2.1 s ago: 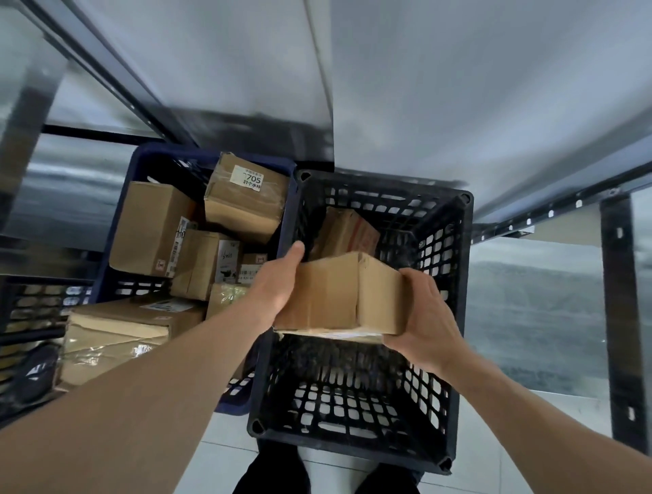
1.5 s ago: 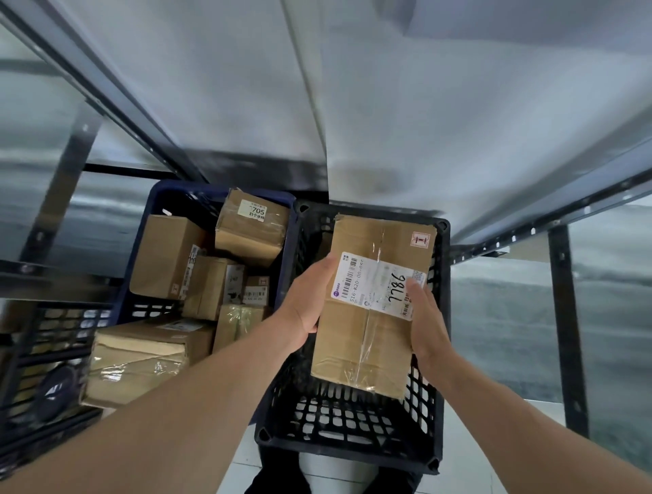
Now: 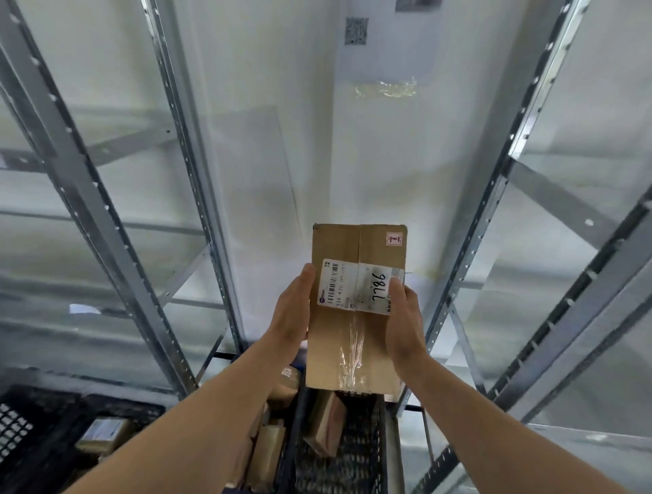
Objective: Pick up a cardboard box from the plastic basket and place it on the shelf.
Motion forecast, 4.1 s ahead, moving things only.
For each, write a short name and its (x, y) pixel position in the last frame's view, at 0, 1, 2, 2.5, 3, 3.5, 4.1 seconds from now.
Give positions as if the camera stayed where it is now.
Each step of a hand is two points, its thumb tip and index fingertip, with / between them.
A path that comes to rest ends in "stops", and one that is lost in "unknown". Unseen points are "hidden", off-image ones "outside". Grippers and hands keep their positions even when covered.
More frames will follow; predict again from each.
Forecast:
tall cardboard box with label marked 7786: (357, 308) outside outside outside outside outside outside

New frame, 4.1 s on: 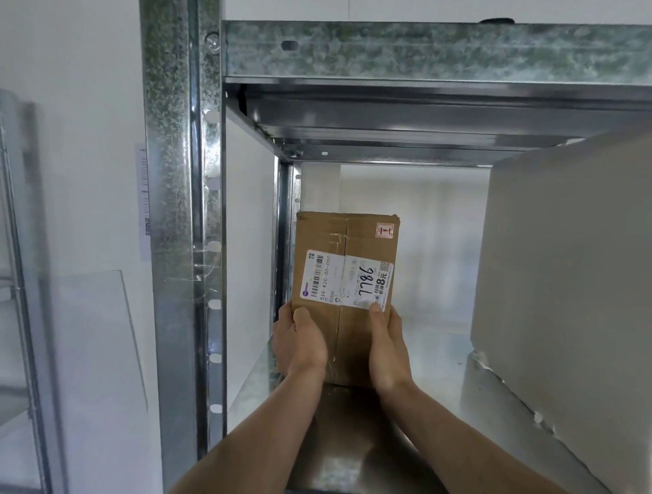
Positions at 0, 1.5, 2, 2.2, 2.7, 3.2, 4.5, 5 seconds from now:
left hand: (293, 311)/(302, 303) (300, 311)/(276, 295) (314, 332)/(315, 306) (315, 352)/(334, 324) outside/(205, 427) outside unknown
right hand: (376, 299)/(381, 293) (387, 304)/(398, 298) (399, 326)/(414, 308) (398, 347)/(418, 315) outside/(288, 416) outside/(185, 458) outside outside

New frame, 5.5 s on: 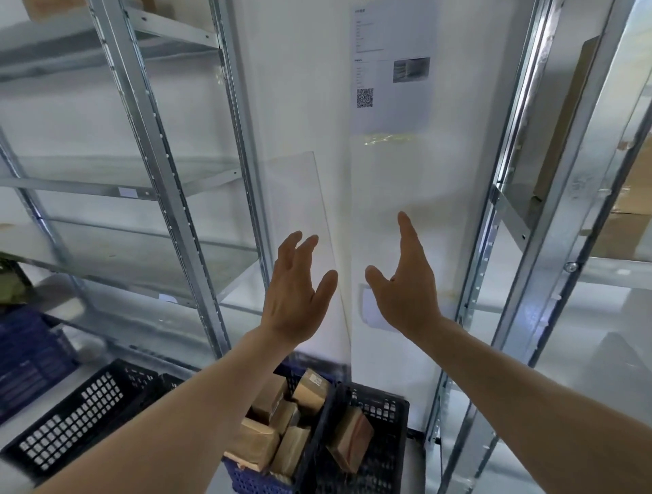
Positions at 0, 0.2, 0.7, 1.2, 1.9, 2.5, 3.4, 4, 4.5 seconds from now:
small cardboard box with red stripe: (350, 439) (350, 439) (350, 439) (350, 439) (350, 439) (354, 433) (360, 460) (354, 476) (360, 474)
left hand: (335, 267)/(314, 233) (342, 259)/(322, 230) (333, 266)/(324, 248) (336, 322)/(333, 311) (347, 407)/(345, 396) (347, 422)/(346, 422) (342, 432)/(347, 434) (343, 448)/(337, 456) (344, 453)/(336, 444)
right hand: (368, 264)/(399, 214) (367, 258)/(396, 211) (357, 268)/(377, 236) (354, 328)/(371, 307) (349, 414)/(363, 401) (343, 431)/(356, 429) (368, 448)/(378, 455) (371, 444)/(370, 451) (367, 446)/(378, 447)

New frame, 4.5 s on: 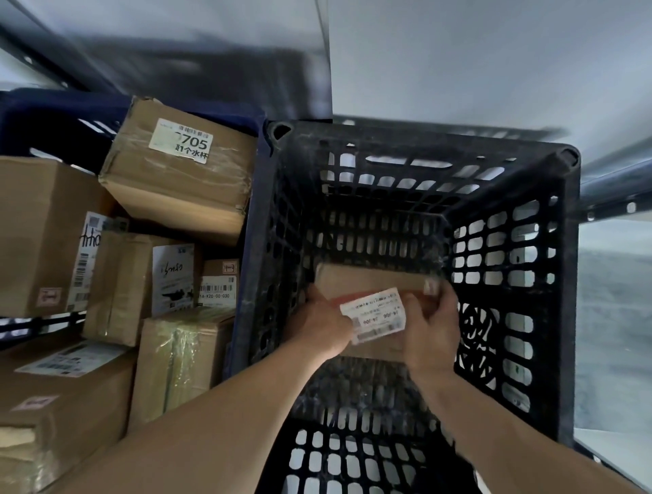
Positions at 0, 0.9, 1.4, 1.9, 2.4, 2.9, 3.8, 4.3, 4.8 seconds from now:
small cardboard box with red stripe: (375, 312) (371, 335) (434, 459) hidden hidden hidden hidden hidden hidden
left hand: (339, 313)/(314, 286) (345, 348)/(348, 322) outside/(249, 339) unknown
right hand: (404, 296)/(428, 280) (384, 320)/(408, 319) unknown

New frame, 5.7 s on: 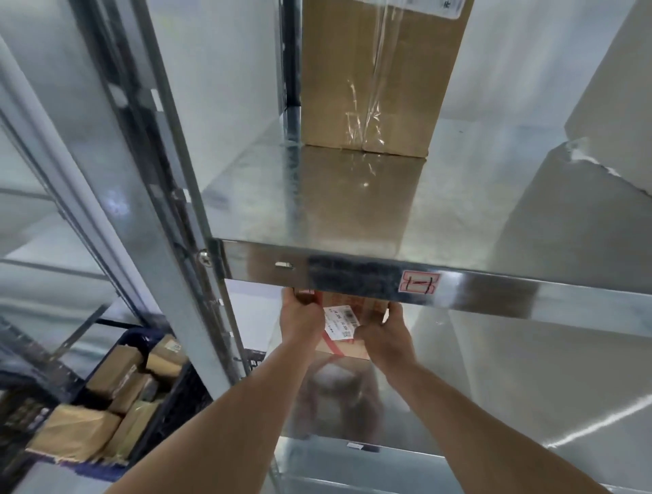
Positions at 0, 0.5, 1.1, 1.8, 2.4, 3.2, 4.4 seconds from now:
small cardboard box with red stripe: (342, 324) (340, 316) (337, 306) (339, 303) (339, 303) (339, 303) hidden

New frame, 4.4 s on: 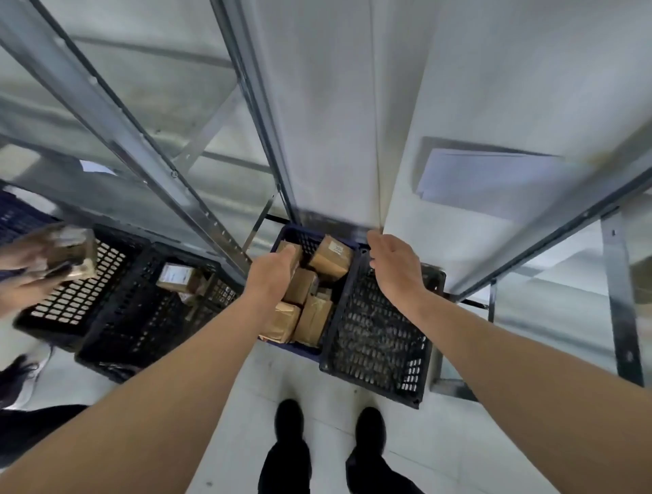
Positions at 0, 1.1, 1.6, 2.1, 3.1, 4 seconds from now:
wide taped cardboard box with white shipping label: (280, 321) (280, 321) (280, 321) (273, 314) (318, 295) (339, 318)
left hand: (291, 247)/(295, 264) (273, 253)/(271, 266) (270, 286)/(268, 291) (269, 299)/(255, 293) (297, 292)/(288, 291) (313, 324)/(304, 308)
right hand: (372, 234)/(380, 261) (328, 254)/(324, 261) (302, 295)/(305, 300) (287, 303)/(286, 308) (344, 294)/(341, 302) (336, 323)/(360, 330)

